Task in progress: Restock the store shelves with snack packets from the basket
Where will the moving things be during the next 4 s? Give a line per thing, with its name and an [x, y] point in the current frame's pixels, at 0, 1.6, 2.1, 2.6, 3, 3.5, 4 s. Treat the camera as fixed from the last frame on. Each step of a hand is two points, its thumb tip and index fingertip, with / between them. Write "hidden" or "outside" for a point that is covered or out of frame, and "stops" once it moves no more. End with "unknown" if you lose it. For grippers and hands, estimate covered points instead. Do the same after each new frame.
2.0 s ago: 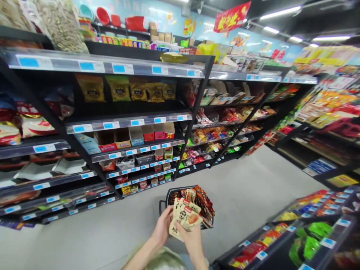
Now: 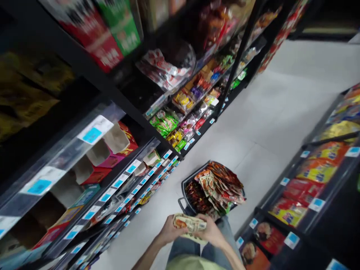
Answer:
stack of cream snack packets: [190, 225] hidden hidden [167, 160] stops
right hand: [192, 229]/[193, 221] [194, 199]/[194, 201] [198, 199]/[198, 201] [202, 194]/[203, 196] [208, 186]/[215, 182] [215, 188]/[214, 185] [212, 191]/[213, 192]

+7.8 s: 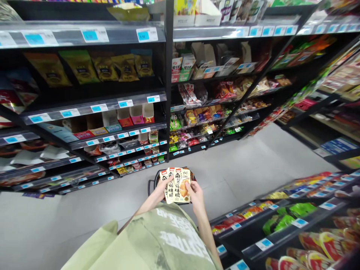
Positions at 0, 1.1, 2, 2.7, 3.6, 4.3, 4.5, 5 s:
stack of cream snack packets: [178, 185] [181, 186] [187, 185] [187, 182] [186, 182] [182, 187] stops
left hand: [175, 177]/[175, 175] [177, 177]/[183, 176] [175, 175]/[181, 171] [167, 166]/[165, 159] [181, 175]/[186, 177] [179, 175]/[179, 170] [182, 179]/[179, 171] [180, 182]/[179, 171]
right hand: [186, 183]/[187, 184] [187, 185]/[188, 185] [195, 184]/[194, 181] [198, 182]/[197, 180] [195, 181]/[195, 181] [186, 183]/[187, 186] [186, 184]/[190, 184] [176, 189]/[178, 185]

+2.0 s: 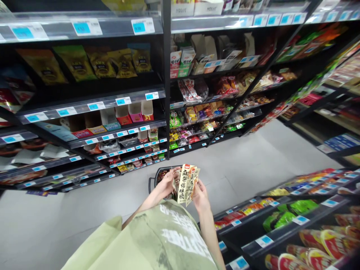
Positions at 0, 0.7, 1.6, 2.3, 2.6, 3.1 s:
left hand: [175, 174]/[181, 170] [166, 165]/[164, 158] [180, 175]/[185, 175] [178, 174]/[179, 168] [181, 177]/[179, 169] [179, 180]/[178, 170]
right hand: [194, 183]/[194, 180] [197, 181]/[197, 179] [194, 180]/[195, 180] [186, 181]/[187, 185] [186, 182]/[190, 183] [175, 187]/[177, 184]

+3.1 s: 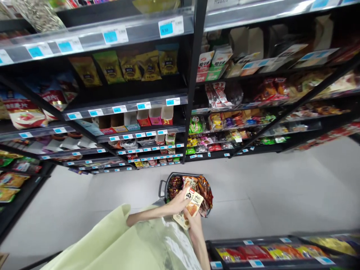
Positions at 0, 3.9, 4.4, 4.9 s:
stack of cream snack packets: [189, 206] hidden [179, 149] [178, 149]
right hand: [183, 207]/[187, 202] [172, 159]/[174, 156] [172, 171]/[172, 168] [179, 181]/[179, 180]

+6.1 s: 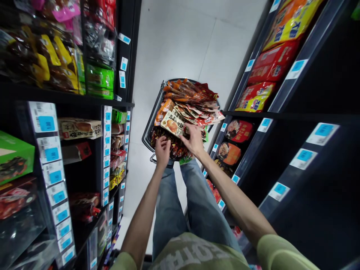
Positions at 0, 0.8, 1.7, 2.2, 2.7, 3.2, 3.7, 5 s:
cream snack packet: [173, 124] [168, 138] hidden outside hidden hidden hidden hidden
cream snack packet: hidden [181, 120] hidden outside outside outside hidden hidden
right hand: [181, 135]/[183, 125] [180, 148]/[176, 146] unknown

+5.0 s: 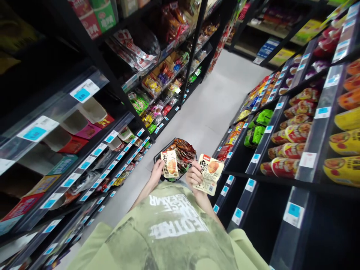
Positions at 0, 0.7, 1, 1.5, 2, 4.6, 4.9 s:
cream snack packet: [170, 164] [175, 172] [172, 171] [165, 176] [160, 179] [141, 139] [141, 139]
cream snack packet: [208, 174] [176, 171] [172, 171] [165, 176] [160, 180] [141, 139] [141, 139]
left hand: [165, 160]/[165, 163] [175, 166]/[171, 162] [172, 167]/[168, 163] [163, 181]/[167, 171] [159, 182]/[160, 180] [137, 139]/[136, 140] [143, 151]/[142, 145]
right hand: [199, 165]/[192, 170] [179, 168]/[181, 165] [174, 174]/[174, 170] [166, 178]/[164, 174] [160, 177]/[159, 177] [161, 171]/[160, 171] [173, 172]/[175, 173]

